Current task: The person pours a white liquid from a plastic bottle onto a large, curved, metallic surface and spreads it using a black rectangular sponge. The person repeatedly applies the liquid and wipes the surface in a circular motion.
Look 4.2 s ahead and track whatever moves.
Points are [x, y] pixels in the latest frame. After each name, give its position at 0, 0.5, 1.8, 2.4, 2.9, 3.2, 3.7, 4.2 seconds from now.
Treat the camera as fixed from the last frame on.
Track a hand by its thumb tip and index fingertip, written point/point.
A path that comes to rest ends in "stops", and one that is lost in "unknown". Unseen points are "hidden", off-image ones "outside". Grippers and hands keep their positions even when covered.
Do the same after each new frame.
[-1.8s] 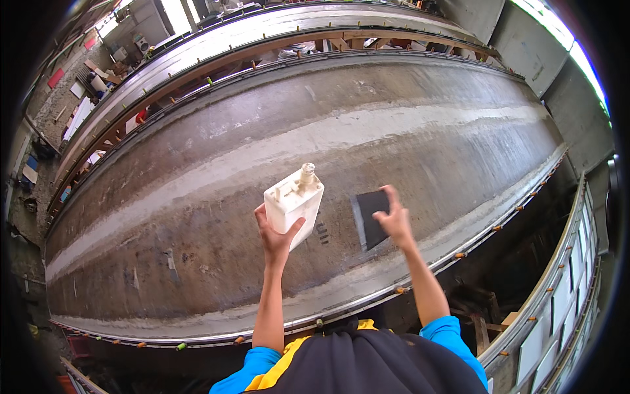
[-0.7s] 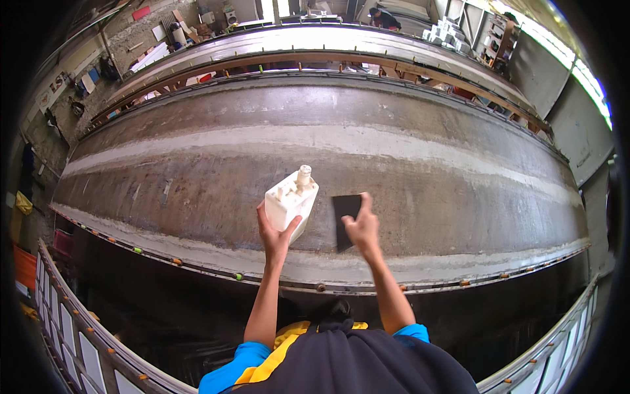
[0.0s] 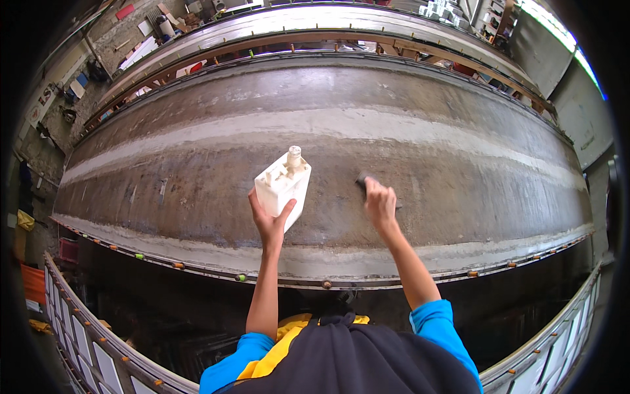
white plastic bottle: [283, 188] [261, 175] [319, 187] [325, 186] [390, 199] [421, 181] [342, 162] [311, 156]
black rectangular sponge: [368, 189] [338, 149] [441, 235] [452, 258] [480, 245] [506, 243] [467, 210] [389, 153]
left hand: [293, 199]/[262, 183] [270, 189]/[242, 173] [320, 193]/[336, 172] [333, 199]/[350, 195] [392, 212]/[414, 207] [420, 186]/[437, 179] [352, 172]/[352, 143] [318, 165]/[304, 135]
right hand: [376, 192]/[369, 177] [348, 153]/[340, 142] [439, 243]/[450, 237] [449, 262]/[456, 258] [480, 248]/[484, 247] [506, 246]/[507, 245] [469, 215]/[477, 206] [392, 164]/[398, 152]

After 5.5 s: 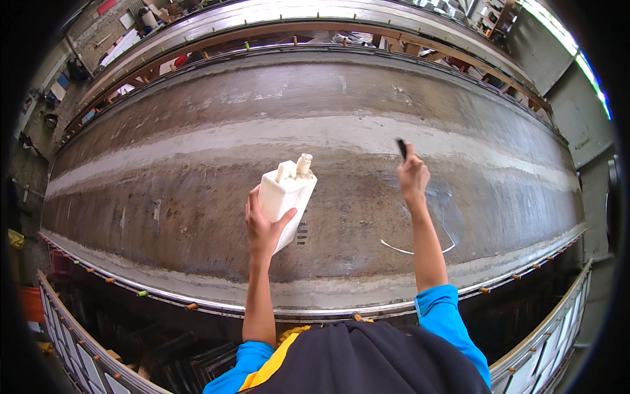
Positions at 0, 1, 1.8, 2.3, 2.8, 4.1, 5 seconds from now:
white plastic bottle: [287, 200] [290, 203] [323, 210] [331, 226] [334, 239] [331, 246] [329, 242]
black rectangular sponge: [403, 151] [364, 182] [397, 188] [377, 159] [372, 158] [388, 233] [405, 249]
left hand: [294, 212]/[265, 187] [299, 214]/[267, 190] [332, 227]/[300, 203] [344, 242]/[309, 226] [346, 248]/[310, 238] [337, 261]/[310, 234] [334, 260]/[308, 234]
right hand: [402, 160]/[402, 144] [377, 187]/[363, 179] [406, 189]/[404, 186] [388, 166]/[386, 162] [384, 159]/[380, 159] [390, 245]/[398, 225] [409, 257]/[410, 236]

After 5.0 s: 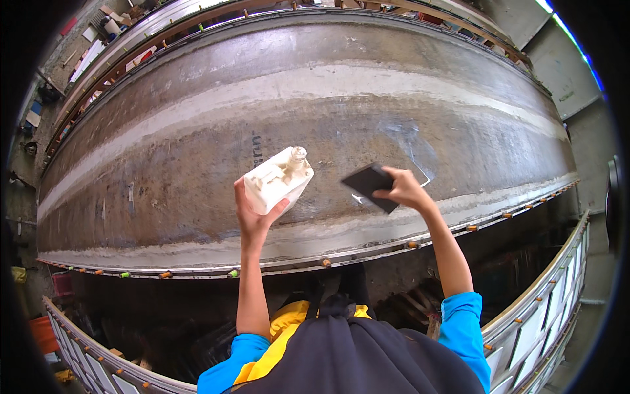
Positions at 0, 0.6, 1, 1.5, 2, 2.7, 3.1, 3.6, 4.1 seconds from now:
white plastic bottle: [279, 181] [288, 194] [312, 177] [311, 175] [314, 165] [305, 171] [298, 171] [270, 181] [264, 192]
black rectangular sponge: [371, 187] [364, 166] [377, 120] [383, 131] [391, 141] [384, 186] [381, 126] [337, 121] [378, 188]
left hand: [286, 200]/[256, 176] [301, 207]/[264, 195] [324, 189]/[287, 174] [321, 189]/[287, 173] [324, 182]/[291, 161] [313, 184]/[297, 156] [311, 182]/[288, 151] [283, 196]/[244, 179] [276, 205]/[240, 185]
right hand: [377, 195]/[374, 173] [383, 165]/[371, 160] [388, 122]/[383, 114] [394, 137]/[391, 125] [404, 151]/[398, 137] [396, 192]/[390, 180] [392, 132]/[388, 122] [351, 121]/[344, 110] [388, 194]/[385, 185]

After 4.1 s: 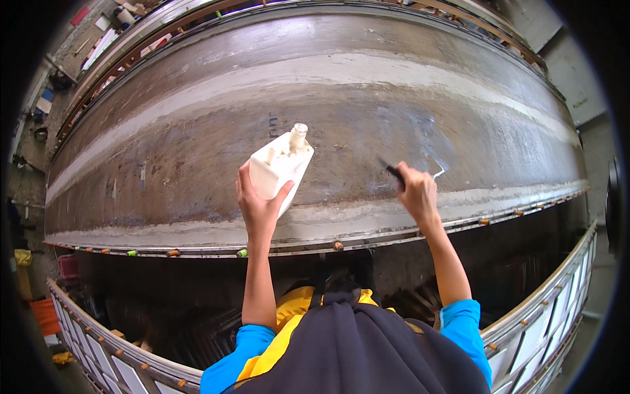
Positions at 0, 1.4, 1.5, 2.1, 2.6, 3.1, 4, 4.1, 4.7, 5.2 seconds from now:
white plastic bottle: [282, 169] [283, 176] [287, 171] [343, 166] [327, 182] [293, 194] [299, 176] [304, 173] [354, 163] [347, 174]
black rectangular sponge: [394, 173] [454, 166] [456, 158] [439, 139] [433, 155] [393, 171] [432, 161] [424, 159] [415, 153] [409, 154]
left hand: [293, 183]/[258, 161] [294, 188]/[260, 165] [299, 185]/[263, 164] [350, 181]/[318, 162] [337, 197]/[304, 179] [304, 208]/[268, 191] [312, 189]/[277, 170] [316, 187]/[281, 167] [360, 180]/[330, 156] [361, 183]/[324, 177]
right hand: [403, 181]/[401, 171] [457, 171]/[465, 152] [458, 158]/[467, 146] [442, 146]/[439, 141] [434, 166]/[438, 153] [395, 168]/[403, 143] [430, 157]/[445, 145] [421, 155]/[439, 141] [417, 152]/[428, 136] [409, 150]/[418, 134]

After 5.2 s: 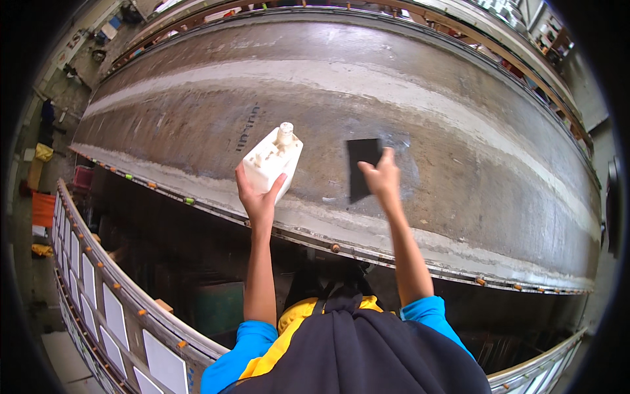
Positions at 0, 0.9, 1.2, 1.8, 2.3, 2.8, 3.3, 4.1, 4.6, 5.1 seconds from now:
white plastic bottle: [273, 163] [273, 134] [278, 126] [277, 129] [264, 138] [237, 134] [263, 117] [301, 116] [328, 147] [366, 180]
black rectangular sponge: [363, 168] [360, 164] [397, 150] [425, 132] [407, 122] [396, 125] [368, 117] [454, 168] [456, 222] [496, 237]
left hand: [283, 175]/[252, 159] [284, 146]/[259, 125] [284, 140]/[259, 120] [290, 140]/[259, 125] [274, 145]/[241, 137] [249, 141]/[221, 133] [271, 127]/[249, 111] [305, 131]/[282, 106] [331, 163]/[328, 128] [367, 195]/[394, 186]
right hand: [362, 164]/[381, 152] [370, 159]/[390, 147] [392, 146]/[412, 135] [423, 125]/[439, 118] [401, 116]/[414, 106] [396, 119]/[410, 107] [374, 110]/[396, 105] [455, 161]/[471, 161] [461, 217]/[476, 217] [502, 241]/[511, 242]

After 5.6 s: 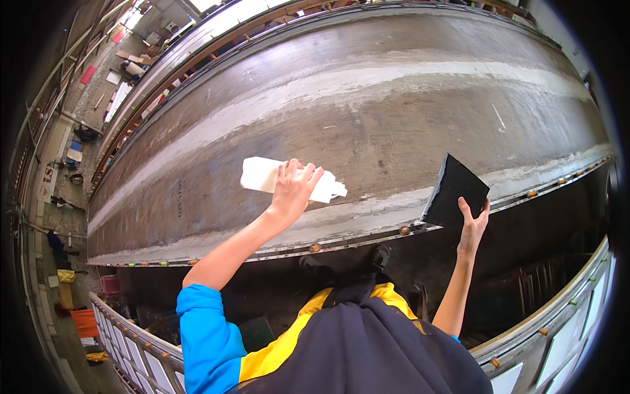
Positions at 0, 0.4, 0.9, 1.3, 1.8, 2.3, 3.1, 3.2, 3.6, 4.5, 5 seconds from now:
white plastic bottle: [291, 180] [292, 144] [233, 151] [242, 143] [230, 145] [214, 170] [228, 200] [234, 199] [233, 201] [228, 205] [232, 201]
black rectangular sponge: [455, 193] [470, 202] [401, 183] [362, 150] [325, 142] [308, 145] [317, 208] [347, 171] [294, 193] [313, 180] [321, 165]
left hand: [301, 190]/[319, 171] [300, 147]/[309, 128] [248, 149]/[241, 127] [254, 143]/[240, 122] [232, 141]/[221, 128] [215, 174]/[200, 165] [231, 205]/[213, 194] [236, 204]/[218, 192] [236, 207]/[217, 195] [232, 208]/[213, 198] [236, 206]/[218, 195]
right hand: [463, 198]/[483, 195] [479, 206]/[494, 204] [405, 182]/[426, 171] [358, 163]/[363, 148] [329, 154]/[325, 137] [325, 150]/[310, 143] [339, 204]/[324, 195] [355, 181]/[350, 168] [306, 197]/[309, 182] [324, 180]/[314, 172] [329, 171]/[319, 160]

